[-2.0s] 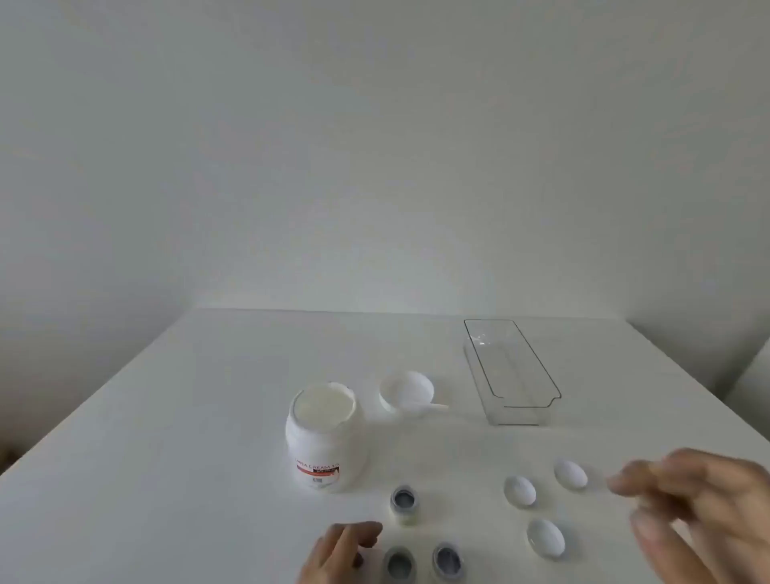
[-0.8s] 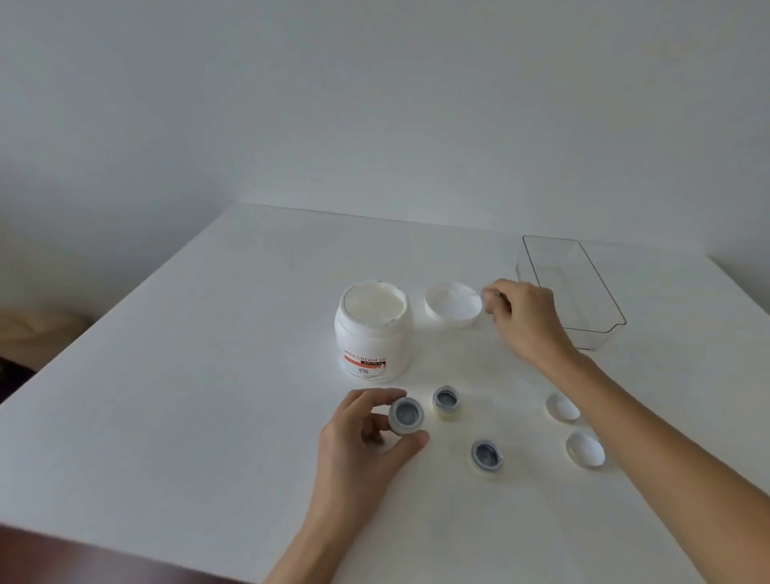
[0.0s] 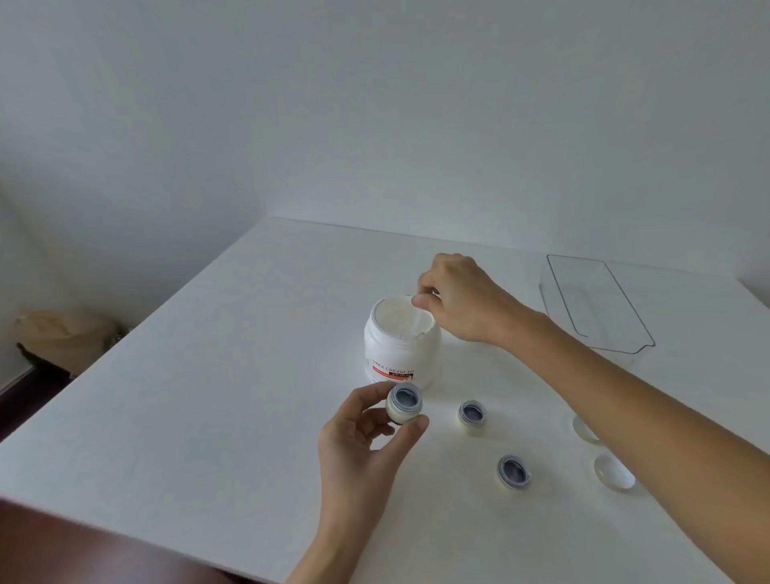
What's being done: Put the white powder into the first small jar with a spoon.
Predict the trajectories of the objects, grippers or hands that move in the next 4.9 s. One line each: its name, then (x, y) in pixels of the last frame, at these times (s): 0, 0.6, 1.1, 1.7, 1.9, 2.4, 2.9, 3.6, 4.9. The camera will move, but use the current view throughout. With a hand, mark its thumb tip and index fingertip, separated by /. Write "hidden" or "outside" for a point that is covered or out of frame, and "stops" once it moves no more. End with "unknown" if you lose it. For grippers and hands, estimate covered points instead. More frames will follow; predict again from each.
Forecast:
white plastic spoon: (421, 313) (431, 294) (419, 293) (416, 316) (419, 315) (414, 302) (422, 312) (421, 279) (432, 292)
small cream jar with grey rim: (404, 403) (380, 364) (386, 328) (379, 326) (371, 326) (356, 346) (358, 350) (380, 323) (365, 328)
left hand: (425, 423)/(402, 390) (401, 381)/(380, 354) (408, 343)/(387, 317) (398, 339)/(380, 316) (387, 337)/(372, 315) (369, 360)/(363, 332) (370, 367)/(357, 343) (394, 340)/(380, 313) (371, 342)/(372, 314)
right hand: (414, 292)/(431, 304) (449, 268)/(456, 291) (439, 261)/(440, 289) (454, 298)/(440, 300) (455, 296)/(449, 294) (418, 284)/(425, 293) (427, 280)/(433, 304) (444, 258)/(441, 279) (451, 276)/(450, 284)

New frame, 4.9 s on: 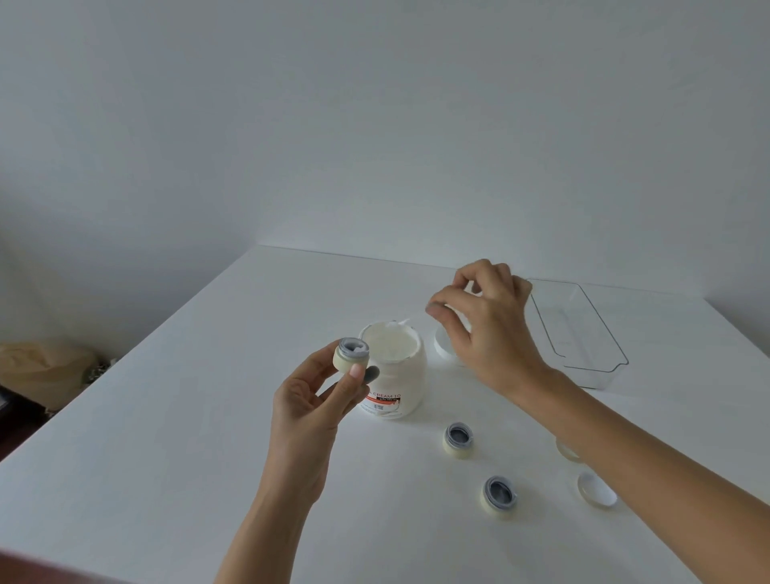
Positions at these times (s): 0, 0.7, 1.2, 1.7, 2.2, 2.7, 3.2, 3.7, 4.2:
white plastic spoon: (416, 318) (403, 335) (419, 312) (404, 327) (401, 322) (404, 346) (418, 321) (404, 348) (420, 326)
small cream jar with grey rim: (351, 355) (350, 377) (358, 368) (368, 356) (372, 358) (367, 355) (359, 370) (386, 403) (409, 414)
left hand: (358, 369)/(359, 341) (362, 396)/(354, 367) (371, 386)/(365, 361) (382, 374)/(372, 345) (378, 372)/(377, 351) (382, 366)/(376, 351) (366, 380)/(367, 356) (389, 415)/(389, 388) (423, 436)/(408, 404)
right hand: (433, 303)/(432, 310) (403, 313)/(409, 335) (441, 290)/(436, 311) (424, 300)/(426, 325) (424, 291)/(422, 309) (428, 333)/(423, 332) (441, 307)/(438, 317) (389, 323)/(400, 337) (442, 304)/(438, 326)

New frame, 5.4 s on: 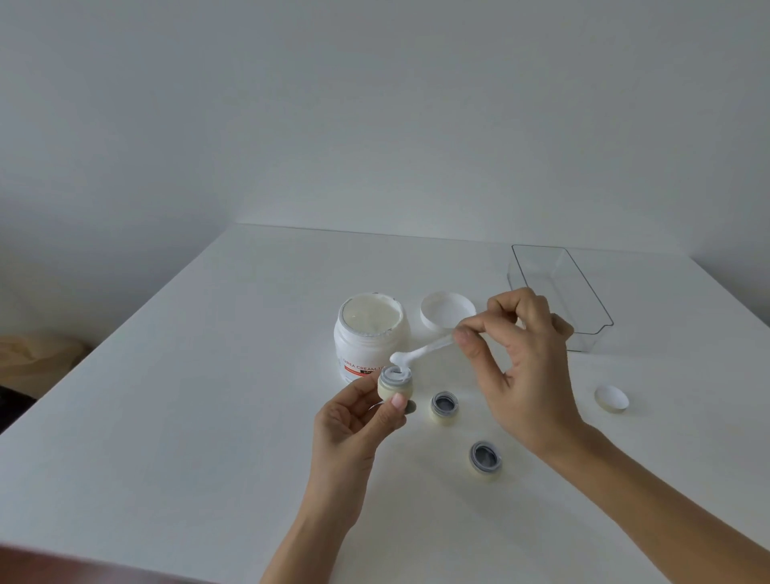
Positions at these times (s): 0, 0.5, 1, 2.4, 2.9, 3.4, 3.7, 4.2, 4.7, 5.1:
white plastic spoon: (431, 347) (431, 379) (427, 299) (414, 324) (429, 343) (416, 361) (423, 372) (452, 335) (410, 306) (432, 281)
left hand: (406, 401)/(402, 375) (400, 396)/(404, 377) (396, 395)/(397, 369) (395, 403)/(390, 370) (396, 404)/(391, 369) (388, 395)/(397, 379) (388, 393)/(399, 379) (395, 399)/(390, 372) (401, 407)/(390, 368) (402, 405)/(393, 371)
right hand: (460, 323)/(456, 334) (471, 373)/(461, 363) (446, 287)/(444, 294) (433, 299)/(431, 324) (454, 304)/(453, 334) (443, 341)/(443, 343) (453, 363)/(447, 352) (492, 317)/(484, 330) (432, 288)/(447, 308) (460, 256)/(464, 282)

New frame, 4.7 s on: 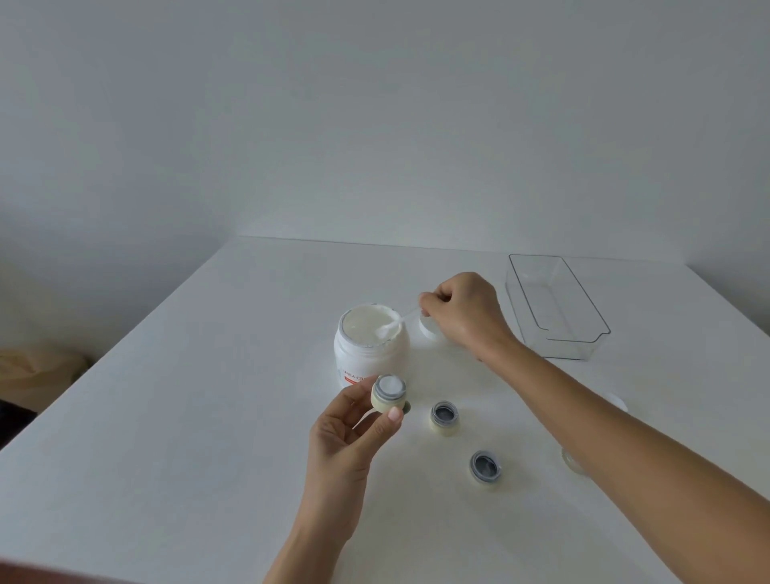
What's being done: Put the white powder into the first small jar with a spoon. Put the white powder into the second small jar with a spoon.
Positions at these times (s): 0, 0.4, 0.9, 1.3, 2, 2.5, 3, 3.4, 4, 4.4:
white plastic spoon: (409, 317) (430, 293) (416, 335) (419, 357) (430, 368) (438, 336) (420, 322) (472, 328) (500, 339) (467, 325)
small cream jar with grey rim: (389, 393) (390, 393) (389, 391) (391, 396) (390, 393) (398, 393) (406, 405) (422, 443) (443, 462) (443, 462)
left hand: (401, 418)/(390, 379) (402, 416)/(392, 382) (400, 412)/(393, 377) (407, 420)/(392, 380) (401, 413)/(392, 376) (399, 410)/(400, 373) (419, 432)/(406, 400) (436, 467)/(424, 437) (418, 438)/(421, 402) (439, 431)/(444, 403)
right hand: (431, 299)/(445, 319) (457, 268)/(461, 293) (445, 313)/(442, 327) (441, 329)/(452, 354) (455, 338)/(457, 363) (464, 312)/(462, 333) (445, 301)/(463, 329) (501, 316)/(505, 345) (526, 335)/(522, 357) (493, 323)/(491, 333)

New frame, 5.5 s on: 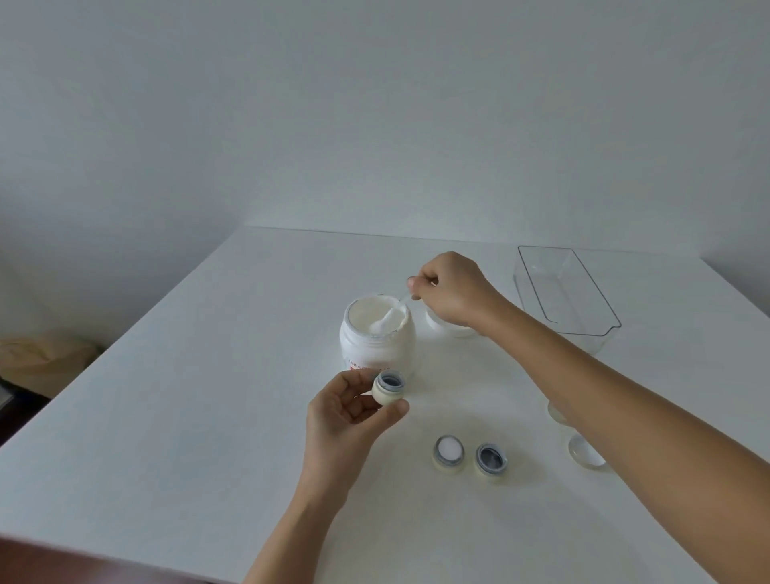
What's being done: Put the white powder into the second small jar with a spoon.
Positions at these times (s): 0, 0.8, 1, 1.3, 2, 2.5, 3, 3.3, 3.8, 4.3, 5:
white plastic spoon: (398, 307) (411, 343) (403, 354) (407, 373) (380, 305) (396, 311) (408, 298) (413, 348) (411, 347) (414, 371) (389, 311)
small cream jar with grey rim: (387, 388) (383, 381) (384, 383) (381, 381) (388, 381) (389, 381) (383, 378) (384, 379) (385, 380) (385, 381) (408, 403)
left hand: (403, 409)/(388, 381) (398, 400)/(382, 371) (399, 400)/(383, 371) (397, 397)/(386, 370) (407, 401)/(390, 371) (401, 399)/(393, 368) (395, 396)/(387, 367) (395, 397)/(385, 364) (397, 397)/(386, 370) (396, 396)/(388, 375) (420, 426)/(406, 394)
right hand: (415, 277)/(435, 304) (430, 306)/(433, 329) (412, 328)/(420, 336) (461, 346)/(429, 353) (381, 290)/(387, 295) (404, 279)/(409, 303) (431, 275)/(428, 299) (430, 314)/(432, 341) (430, 314)/(432, 330) (442, 349)/(441, 355) (384, 287)/(392, 293)

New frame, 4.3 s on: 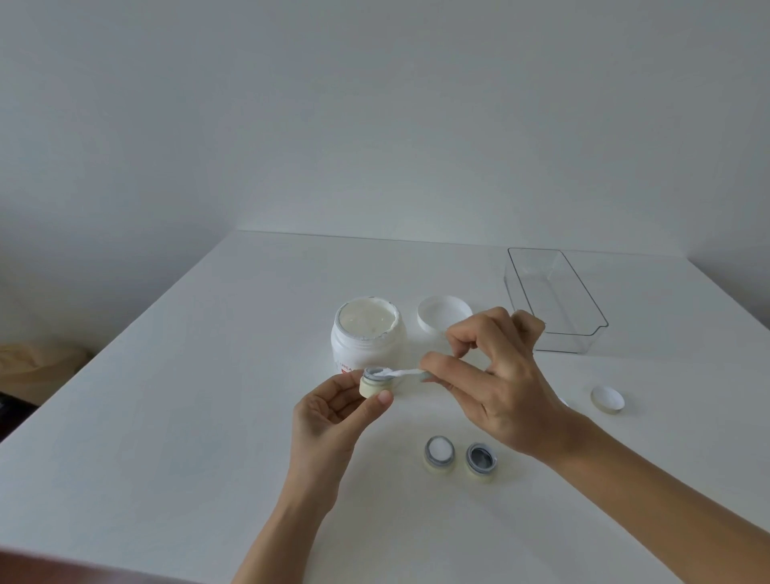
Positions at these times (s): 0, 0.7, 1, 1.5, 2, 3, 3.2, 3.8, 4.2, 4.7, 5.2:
white plastic spoon: (404, 372) (380, 313) (377, 324) (396, 300) (412, 354) (417, 389) (431, 365) (381, 314) (381, 312) (405, 302) (418, 359)
small cream jar with grey rim: (375, 383) (397, 404) (391, 400) (384, 393) (382, 392) (385, 394) (383, 393) (391, 393) (385, 399) (382, 394) (381, 394)
left hand: (386, 398)/(379, 377) (411, 427)/(397, 396) (404, 422)/(390, 387) (397, 411)/(392, 378) (392, 407)/(386, 373) (396, 410)/(389, 387) (394, 408)/(387, 384) (393, 406)/(393, 378) (404, 417)/(399, 389) (397, 416)/(389, 384) (397, 416)/(388, 383)
right hand: (431, 350)/(430, 356) (374, 289)/(383, 296) (363, 299)/(379, 314) (418, 275)/(418, 297) (429, 320)/(431, 350) (445, 374)/(445, 373) (470, 338)/(466, 344) (363, 289)/(370, 298) (391, 277)/(399, 300) (426, 283)/(423, 304) (440, 322)/(443, 352)

